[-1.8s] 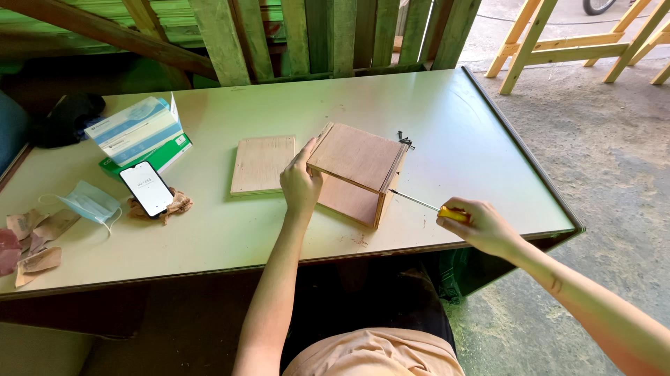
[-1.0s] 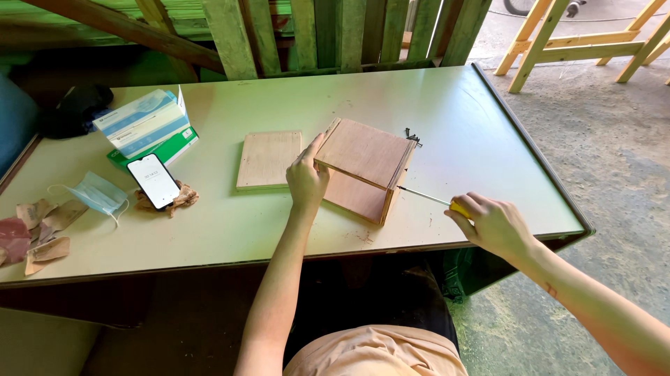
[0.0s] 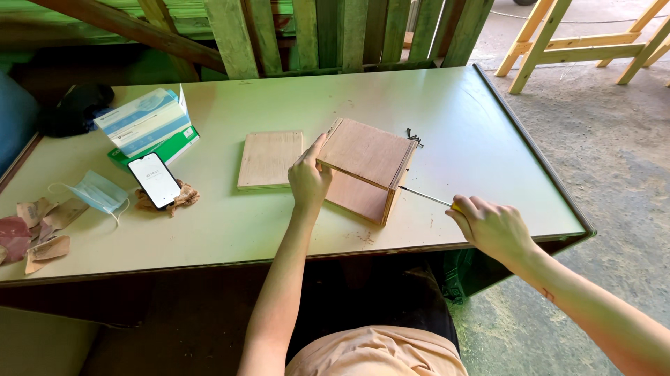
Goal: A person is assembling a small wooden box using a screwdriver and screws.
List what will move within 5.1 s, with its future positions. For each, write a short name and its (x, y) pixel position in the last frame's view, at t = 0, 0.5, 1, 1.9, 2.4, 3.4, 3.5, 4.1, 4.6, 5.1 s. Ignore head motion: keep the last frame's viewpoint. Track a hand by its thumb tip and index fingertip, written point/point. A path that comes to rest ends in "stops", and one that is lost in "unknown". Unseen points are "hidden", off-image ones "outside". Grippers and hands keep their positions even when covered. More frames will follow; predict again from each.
right hand: (452, 213)/(457, 204) (447, 202)/(451, 226) (451, 214)/(447, 222) (451, 206)/(446, 226) (452, 213)/(457, 204) (449, 215)/(449, 201) (450, 213)/(444, 222) (451, 217)/(452, 206) (457, 214)/(456, 197) (449, 203)/(459, 232)

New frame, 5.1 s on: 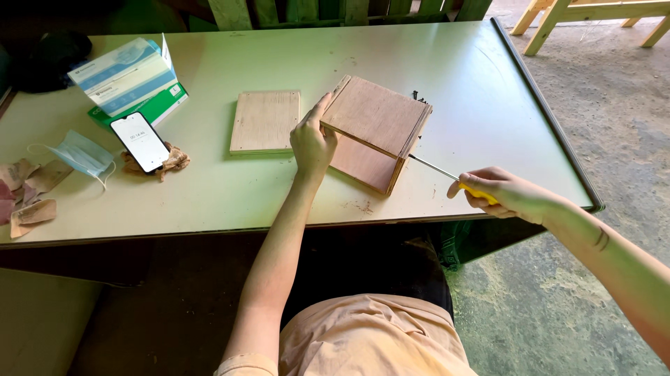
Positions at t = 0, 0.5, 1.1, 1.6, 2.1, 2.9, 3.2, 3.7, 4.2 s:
right hand: (457, 173)/(465, 204) (463, 184)/(473, 176) (465, 182)/(470, 170) (461, 175)/(454, 203) (462, 182)/(468, 184) (460, 177)/(466, 195) (458, 167)/(473, 201) (464, 177)/(469, 183) (463, 170)/(461, 196)

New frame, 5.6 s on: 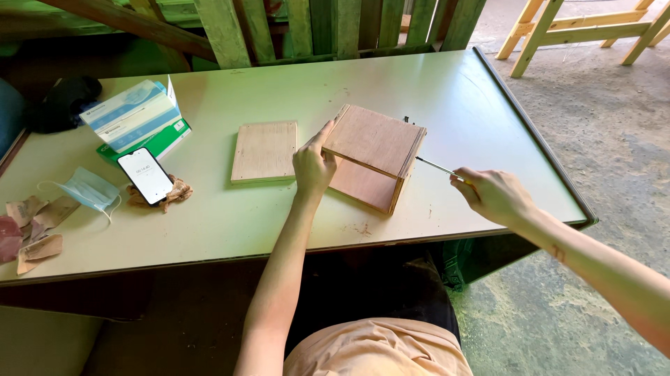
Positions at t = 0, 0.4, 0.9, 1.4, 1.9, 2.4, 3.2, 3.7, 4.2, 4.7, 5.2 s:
left hand: (327, 148)/(335, 121) (327, 148)/(335, 121) (327, 147)/(336, 120) (327, 148)/(337, 120) (327, 147)/(336, 119) (325, 148)/(335, 120) (323, 147)/(335, 118) (324, 148)/(335, 119) (323, 147)/(335, 122) (368, 155)/(391, 140) (369, 155)/(392, 140)
right hand: (456, 184)/(458, 182) (459, 190)/(463, 181) (459, 178)/(461, 199) (463, 188)/(454, 172) (457, 194)/(452, 183) (462, 183)/(452, 171) (460, 193)/(454, 181) (457, 186)/(454, 184) (458, 193)/(448, 184) (459, 189)/(459, 183) (459, 188)/(454, 181)

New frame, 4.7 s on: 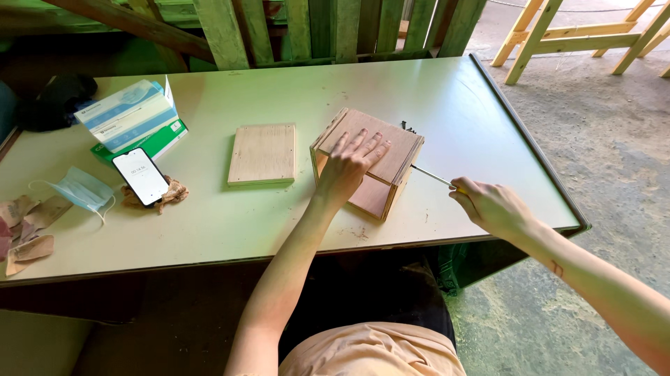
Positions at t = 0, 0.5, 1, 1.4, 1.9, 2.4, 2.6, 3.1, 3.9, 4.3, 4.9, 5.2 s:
small wooden box: (367, 162) (367, 161) (367, 162) (365, 163) (362, 167) (361, 166) (360, 168) (369, 164) (348, 173) (343, 173) (353, 176) (343, 189)
yellow-handled screwdriver: (457, 189) (460, 188) (459, 190) (466, 186) (456, 188) (465, 202) stops
left hand: (365, 159)/(387, 145) (366, 159)/(389, 145) (366, 159)/(389, 145) (364, 161)/(387, 146) (363, 167)/(384, 150) (364, 164)/(381, 149) (362, 166)/(377, 152) (325, 171)/(312, 131) (331, 173)/(312, 156) (351, 201)/(329, 184) (353, 198)/(335, 155) (355, 208)/(322, 173)
right hand: (455, 195)/(455, 189) (455, 194)/(449, 187) (452, 190)/(449, 194) (458, 189)/(455, 190) (450, 195)/(449, 185) (411, 188)/(416, 159) (375, 191)/(380, 161) (403, 173)/(393, 149) (381, 202)/(382, 180) (364, 203)/(375, 173) (357, 209)/(390, 159) (382, 209)/(386, 158)

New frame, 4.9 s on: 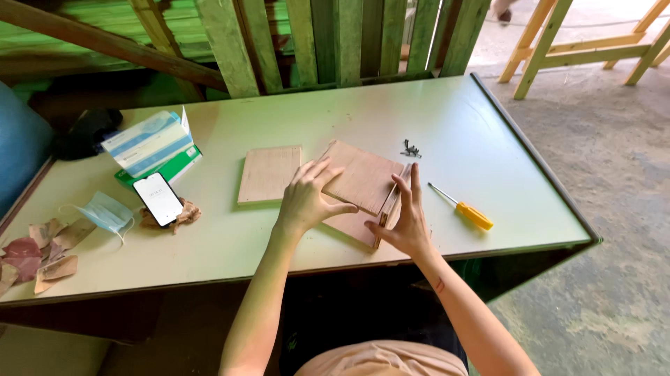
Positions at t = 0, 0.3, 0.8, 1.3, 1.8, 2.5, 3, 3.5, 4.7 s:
small wooden box: (359, 190) (349, 203) (350, 203) (348, 201) stops
small black screw: hidden hidden hidden hidden hidden hidden hidden (415, 168) (398, 209)
left hand: (359, 211)/(342, 171) (362, 220)/(329, 187) (367, 227)/(354, 174) (362, 223)/(355, 171) (358, 220)/(353, 168) (355, 220)/(354, 169) (355, 222)/(353, 170) (349, 223)/(353, 170) (348, 223)/(354, 171)
right hand: (364, 222)/(394, 172) (388, 221)/(391, 172) (385, 218)/(391, 174) (387, 220)/(393, 176) (385, 217)/(389, 170) (420, 186)/(402, 160) (415, 160)/(415, 156) (421, 173)/(418, 168) (406, 210)/(401, 209)

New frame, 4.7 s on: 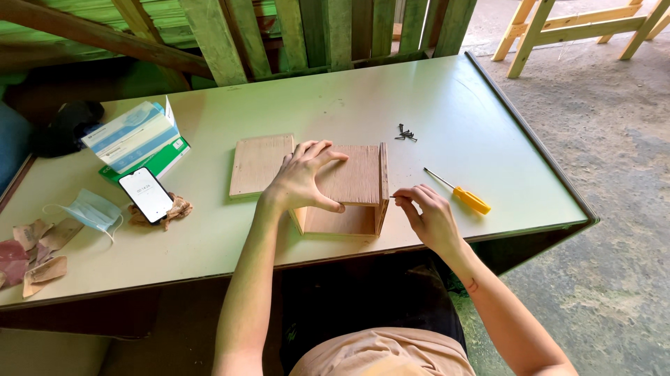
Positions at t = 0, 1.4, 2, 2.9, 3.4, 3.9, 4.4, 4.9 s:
yellow-handled screwdriver: (457, 191) (457, 191) (445, 206) (440, 223) (432, 233) (432, 225) (432, 220) (426, 215)
left hand: (342, 214)/(347, 160) (341, 214)/(348, 159) (340, 215)/(350, 159) (342, 215)/(351, 160) (342, 199)/(359, 168) (353, 185)/(369, 167) stops
right hand: (401, 198)/(396, 197) (411, 195)/(409, 188) (449, 210)/(445, 200) (461, 221)/(458, 213) (454, 228)/(445, 213) (447, 224)/(438, 212) (450, 219)/(454, 215) (448, 222)/(454, 213)

